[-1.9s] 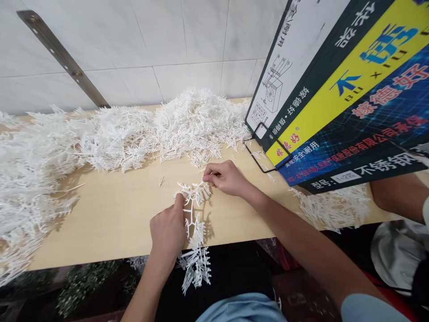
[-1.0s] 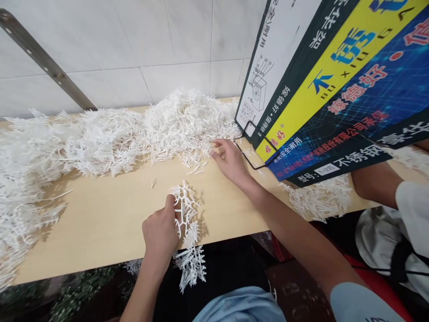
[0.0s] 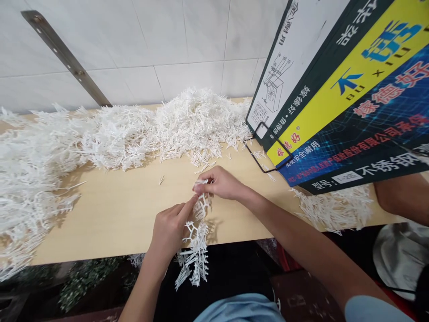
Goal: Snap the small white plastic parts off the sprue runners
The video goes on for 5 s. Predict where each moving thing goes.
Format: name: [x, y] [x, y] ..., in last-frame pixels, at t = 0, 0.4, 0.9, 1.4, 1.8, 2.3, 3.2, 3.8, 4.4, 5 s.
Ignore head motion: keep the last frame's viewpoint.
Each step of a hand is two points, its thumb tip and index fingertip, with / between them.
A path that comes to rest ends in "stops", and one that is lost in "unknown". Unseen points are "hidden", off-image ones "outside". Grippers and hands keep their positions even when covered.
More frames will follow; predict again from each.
white branched plastic sprue runner: [196, 234] [197, 237] [197, 239] [197, 240] [196, 237] [197, 226] [194, 229] [202, 237] [201, 234] [195, 231]
left hand: [179, 222]/[196, 199] [184, 219]/[195, 207] [183, 222]/[195, 209] [183, 225]/[194, 216] [186, 214]/[192, 206] [193, 190]/[193, 177] [190, 186]/[184, 170] [210, 204]/[216, 196] [208, 202]/[210, 211] [193, 187]/[195, 180]
right hand: [193, 192]/[196, 193] [205, 159]/[206, 166] [196, 183]/[194, 180] [238, 138]/[232, 145] [208, 163]/[210, 165] [196, 175]/[195, 180] [220, 153]/[219, 153] [225, 200]/[224, 201] [270, 201]/[269, 205] [293, 276]/[283, 264]

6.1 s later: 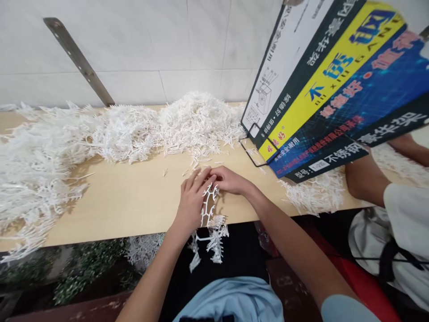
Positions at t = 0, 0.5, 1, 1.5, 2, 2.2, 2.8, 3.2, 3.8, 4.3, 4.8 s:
white branched plastic sprue runner: [208, 224] [200, 210] [202, 211] [199, 211] [203, 211] [203, 218] [195, 211] [197, 212] [197, 217] [174, 242] [188, 214]
left hand: [208, 194]/[215, 176] [204, 186]/[205, 190] [205, 189]/[207, 196] [202, 185]/[205, 189] [206, 188]/[210, 191] [206, 193]/[206, 202] [188, 179]/[191, 177] [167, 179]/[184, 166] [192, 180]/[197, 184] [141, 185]/[154, 191] [151, 231]/[140, 242]
right hand: [207, 187]/[203, 187] [214, 160]/[199, 165] [200, 180]/[203, 190] [208, 162]/[201, 161] [209, 166]/[210, 179] [221, 154]/[217, 167] [211, 170]/[204, 175] [201, 185]/[193, 183] [204, 189]/[195, 172] [197, 272]/[195, 271] [212, 220]/[207, 221]

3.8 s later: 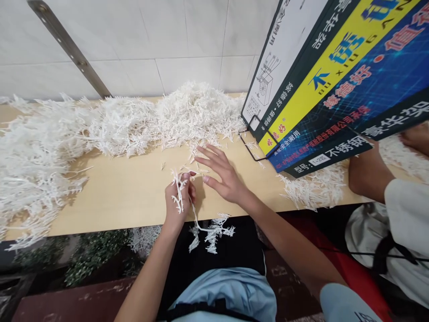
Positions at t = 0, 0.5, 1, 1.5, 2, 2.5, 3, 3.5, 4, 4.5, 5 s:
white branched plastic sprue runner: [194, 210] [170, 234] [185, 207] [188, 220] [180, 235] [191, 210] [199, 185] [202, 181] [203, 195] [206, 183] [206, 182]
left hand: [189, 173]/[195, 177] [136, 179]/[149, 184] [150, 222]/[139, 233] [169, 222]/[176, 193] [178, 203]/[174, 204] [189, 180]/[191, 190] [205, 162]/[200, 162] [211, 155]/[207, 161] [218, 163]/[212, 169] [216, 159]/[213, 162] [209, 158]/[209, 159]
right hand: [201, 183]/[191, 165] [193, 261]/[192, 260] [208, 213]/[204, 214] [208, 222]/[201, 220] [204, 255]/[190, 251] [193, 190]/[197, 189] [208, 153]/[209, 158] [205, 156]/[207, 154] [218, 143]/[217, 149] [209, 150]/[211, 158] [205, 156]/[200, 152]

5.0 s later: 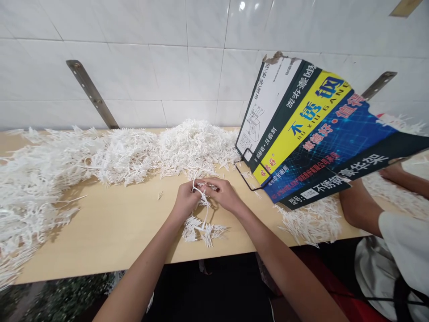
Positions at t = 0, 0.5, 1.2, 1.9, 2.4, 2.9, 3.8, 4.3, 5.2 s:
white branched plastic sprue runner: [203, 213] [206, 213] [207, 213] [204, 209] [209, 209] [210, 209] [213, 211] [210, 210] [211, 205]
left hand: [206, 188]/[206, 188] [214, 193]/[211, 197] [212, 192]/[210, 197] [206, 187]/[202, 186] [207, 189]/[205, 186] [209, 188]/[207, 194] [219, 192]/[213, 199] [207, 185]/[206, 189] [207, 183]/[206, 187]
right hand: [202, 186]/[197, 182] [219, 174]/[220, 185] [212, 176]/[212, 181] [207, 182]/[205, 175] [208, 182]/[209, 181] [203, 183]/[204, 188] [225, 175]/[220, 184] [221, 169]/[219, 160] unknown

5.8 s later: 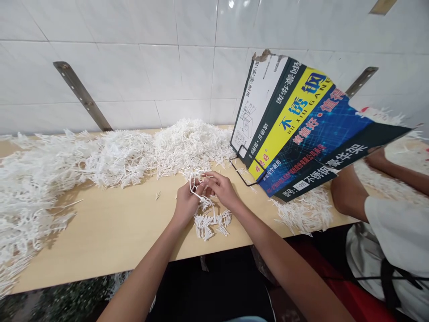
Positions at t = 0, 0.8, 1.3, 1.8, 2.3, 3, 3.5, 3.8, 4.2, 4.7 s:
white branched plastic sprue runner: [208, 206] [208, 215] [205, 211] [204, 215] [205, 214] [194, 219] [188, 226] [189, 216] [197, 211] [197, 210]
left hand: [206, 185]/[205, 190] [205, 192]/[199, 203] [200, 182]/[199, 194] [204, 185]/[199, 199] [202, 185]/[200, 197] [178, 181]/[194, 182] [172, 187]/[185, 194] [169, 189]/[180, 193] [193, 190]/[194, 196] [194, 190]/[195, 196]
right hand: [204, 180]/[202, 180] [216, 168]/[213, 178] [211, 174]/[209, 175] [205, 180]/[206, 183] [213, 173]/[206, 173] unknown

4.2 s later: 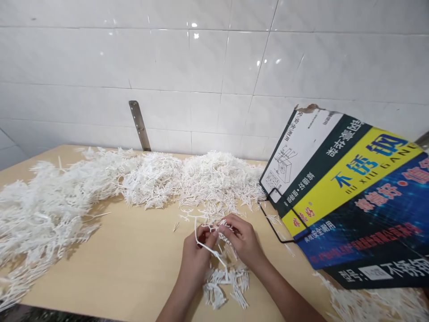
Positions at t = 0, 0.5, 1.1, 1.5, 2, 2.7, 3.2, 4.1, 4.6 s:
white branched plastic sprue runner: [218, 259] [219, 260] [223, 261] [216, 249] [220, 248] [225, 247] [223, 248] [222, 242] [225, 246]
left hand: [217, 231]/[216, 237] [218, 231]/[218, 238] [229, 237]/[231, 237] [232, 230]/[224, 231] [230, 222]/[223, 232] [226, 221]/[227, 228] [225, 223]/[222, 231] [223, 220]/[223, 226] [225, 223]/[223, 231]
right hand: [221, 226]/[222, 235] [221, 232]/[213, 226] [219, 236]/[219, 224] [225, 223]/[232, 219] [229, 221]/[227, 220] [234, 213]/[235, 220] [259, 202]/[259, 208] [261, 200]/[258, 208] [239, 213]/[234, 223]

